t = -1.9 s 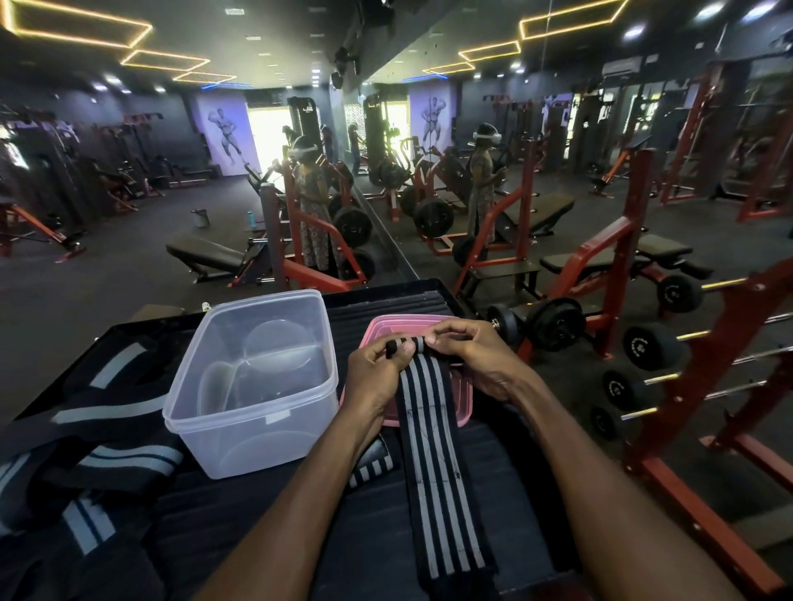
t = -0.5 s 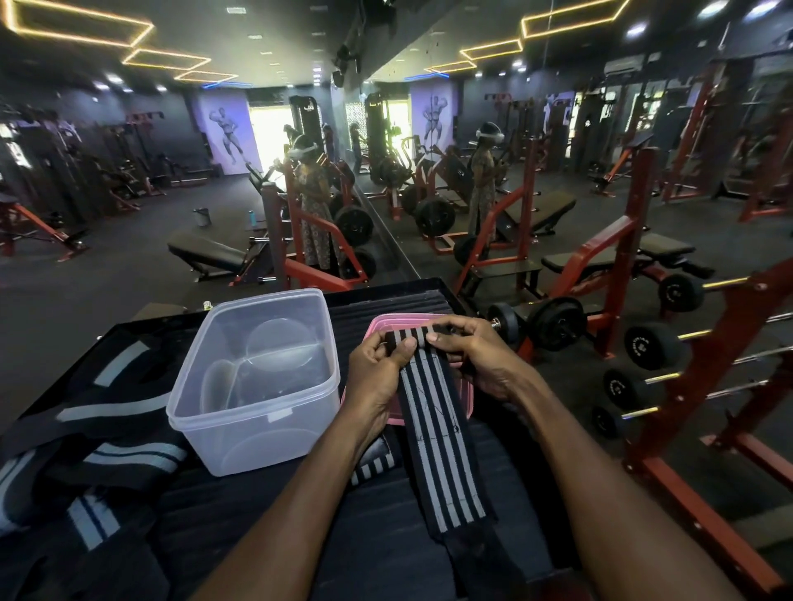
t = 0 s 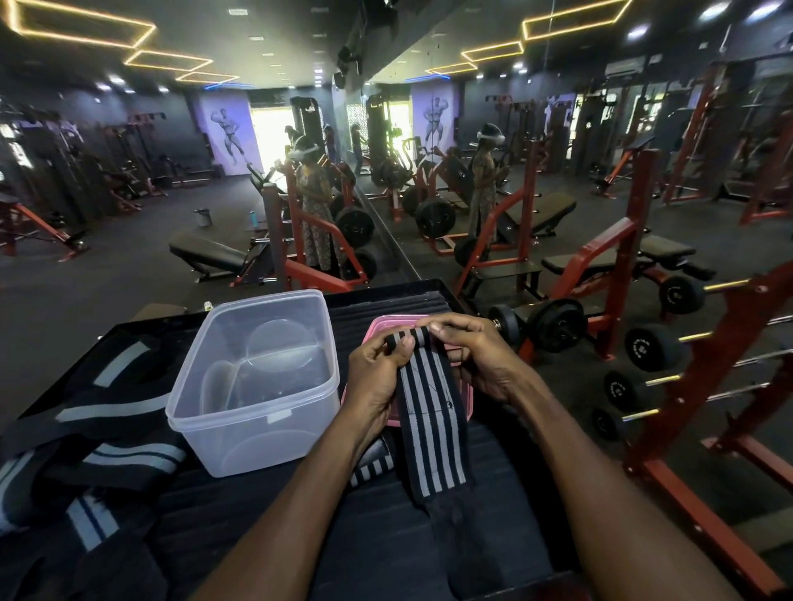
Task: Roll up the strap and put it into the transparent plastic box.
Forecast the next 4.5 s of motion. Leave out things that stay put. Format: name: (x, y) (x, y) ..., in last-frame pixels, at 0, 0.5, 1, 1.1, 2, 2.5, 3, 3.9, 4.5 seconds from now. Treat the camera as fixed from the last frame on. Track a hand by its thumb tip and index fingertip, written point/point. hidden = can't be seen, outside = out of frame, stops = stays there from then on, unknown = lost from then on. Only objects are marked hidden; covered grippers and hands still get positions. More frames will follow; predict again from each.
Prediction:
black wrist strap with four grey stripes: (431, 419) (430, 410) (423, 409) (424, 406) (427, 391) (430, 387) (426, 380) (417, 355) (418, 346)
left hand: (414, 342)/(420, 333) (411, 336)/(418, 335) (401, 326)/(415, 332) (401, 327)/(415, 333) (408, 328)/(420, 331) (412, 336)/(424, 340) stops

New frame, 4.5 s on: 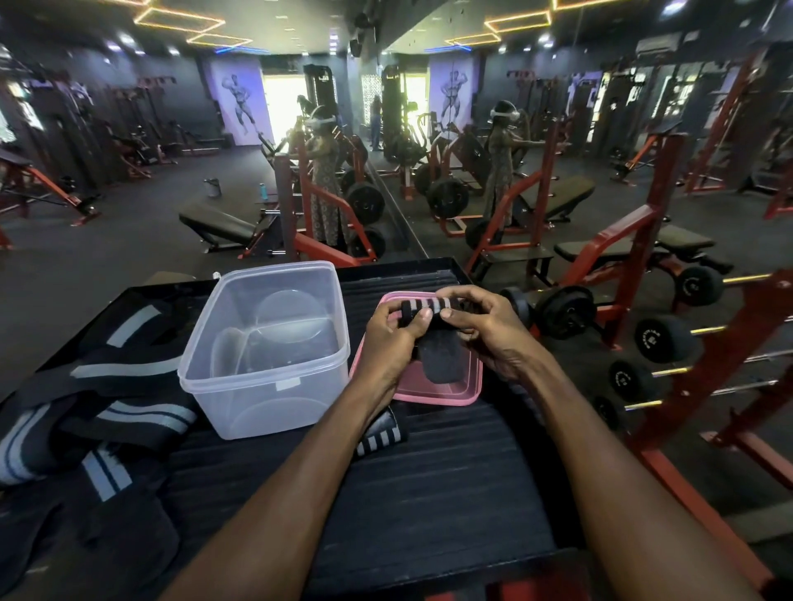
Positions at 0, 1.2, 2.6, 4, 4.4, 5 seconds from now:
black wrist strap with four grey stripes: (430, 322) (427, 318) (424, 316) (356, 294) (257, 272) (228, 310)
left hand: (428, 311)/(424, 304) (422, 318)/(425, 311) (418, 327)/(418, 299) (298, 286)/(306, 296) (219, 291)/(225, 284) (224, 308)/(218, 289)
right hand: (440, 317)/(436, 299) (441, 328)/(432, 300) (426, 332)/(425, 311) (373, 292)/(384, 276) (284, 274)/(289, 261) (238, 312)/(253, 302)

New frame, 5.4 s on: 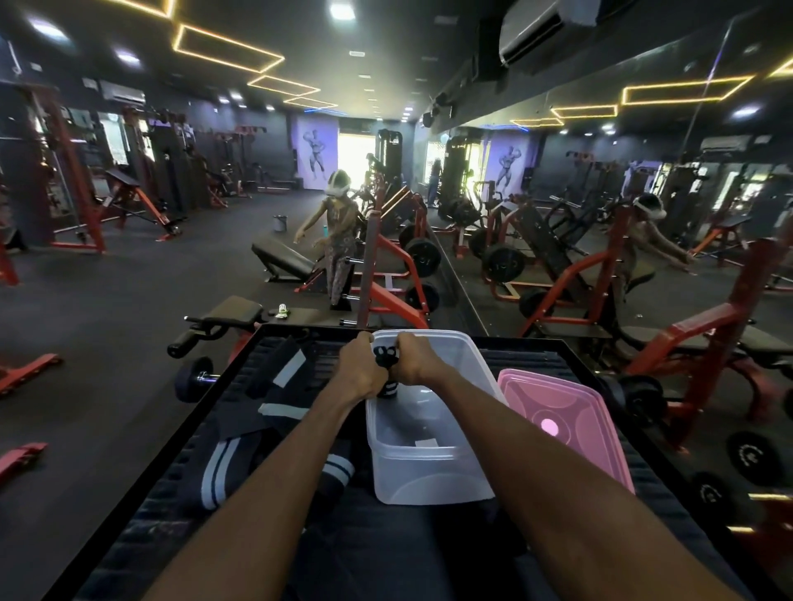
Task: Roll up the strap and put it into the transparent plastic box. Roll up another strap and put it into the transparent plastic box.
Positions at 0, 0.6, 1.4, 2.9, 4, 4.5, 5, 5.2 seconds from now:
rolled black strap with grey stripes: (532, 523) (532, 523) (535, 529) (413, 372) (408, 372) stops
left hand: (381, 367)/(372, 346) (464, 363)/(465, 359) (520, 398)/(527, 399) (392, 357)/(390, 353) (388, 348)/(388, 341) (385, 352)/(383, 357) stops
right hand: (384, 372)/(394, 355) (514, 371)/(512, 377) (536, 537)/(532, 514) (414, 373)/(418, 370) (412, 366)/(415, 346) (414, 363)/(413, 357) (407, 364)/(414, 344) (413, 369)/(420, 341)

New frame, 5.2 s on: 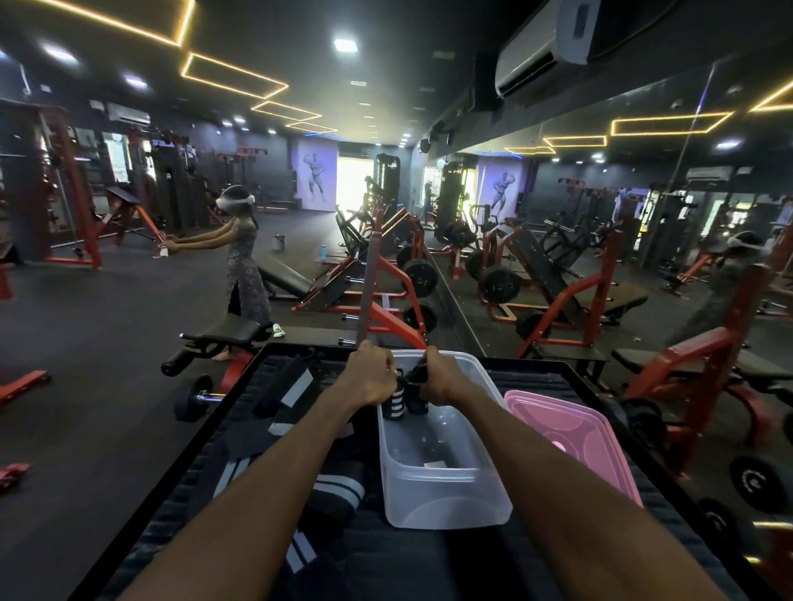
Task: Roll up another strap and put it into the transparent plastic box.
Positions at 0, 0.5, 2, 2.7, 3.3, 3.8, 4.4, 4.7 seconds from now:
black strap with one grey stripe: (280, 429) (280, 429) (292, 443) (316, 369) (340, 424) (355, 440) (332, 460) (359, 420)
black strap with one grey stripe: (297, 388) (297, 388) (296, 387) (289, 393) (300, 392) (299, 398) (296, 379) (309, 338)
left hand: (391, 368)/(392, 374) (393, 370)/(394, 373) (288, 460)/(287, 434) (278, 343)/(284, 366) (298, 401)/(294, 401) (282, 405)/(276, 404) (278, 390)/(280, 379) (298, 338)/(299, 321)
right hand: (421, 390)/(427, 361) (426, 395)/(438, 366) (295, 438)/(306, 437) (337, 357)/(334, 358) (306, 388)/(321, 385) (332, 430)/(346, 415) (299, 406)/(310, 401) (335, 331)/(332, 337)

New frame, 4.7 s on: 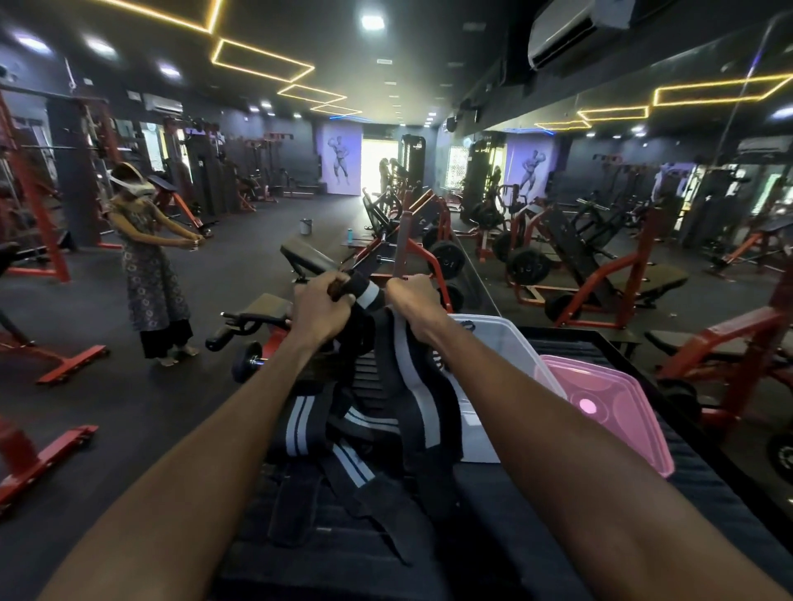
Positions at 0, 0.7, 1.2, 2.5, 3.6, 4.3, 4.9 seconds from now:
black strap with one grey stripe: (409, 366) (524, 347) (661, 342) (700, 417) (661, 413) (617, 455) (644, 514)
black strap with one grey stripe: (362, 297) (447, 337) (574, 340) (654, 477) stops
left hand: (353, 297)/(353, 282) (496, 278)/(487, 236) (626, 272)/(617, 236) (683, 346)/(687, 368) (614, 296)/(627, 310) (616, 338)/(618, 349) (633, 385)/(640, 389)
right hand: (386, 289)/(382, 296) (521, 265)/(498, 264) (645, 292)/(639, 294) (734, 327)/(709, 322) (664, 343)/(650, 347) (660, 386)/(637, 377) (666, 379)/(658, 394)

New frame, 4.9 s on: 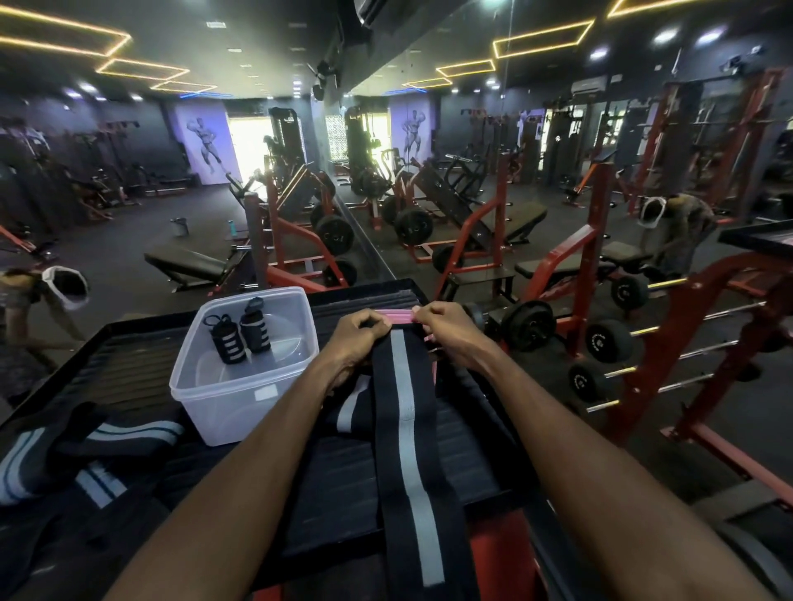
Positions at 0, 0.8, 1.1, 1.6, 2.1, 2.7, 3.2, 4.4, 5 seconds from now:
black strap with one grey stripe: (406, 434) (413, 443) (407, 445) (411, 449) (410, 452) (409, 447) (406, 446) (411, 435) (415, 429)
left hand: (389, 323)/(393, 326) (391, 339)/(393, 333) (388, 345)/(389, 337) (389, 347)/(388, 338) (386, 345)/(387, 340) (385, 351)/(386, 339) (384, 346)/(384, 339) (388, 335)/(387, 335) (391, 340)/(390, 340)
right hand: (414, 311)/(414, 326) (404, 340)/(403, 340) (397, 350)/(395, 337) (399, 342)/(396, 341) (398, 350)/(394, 340) (400, 342)/(394, 341) (395, 347)/(390, 343) (401, 346)/(396, 333) (401, 342)/(395, 334)

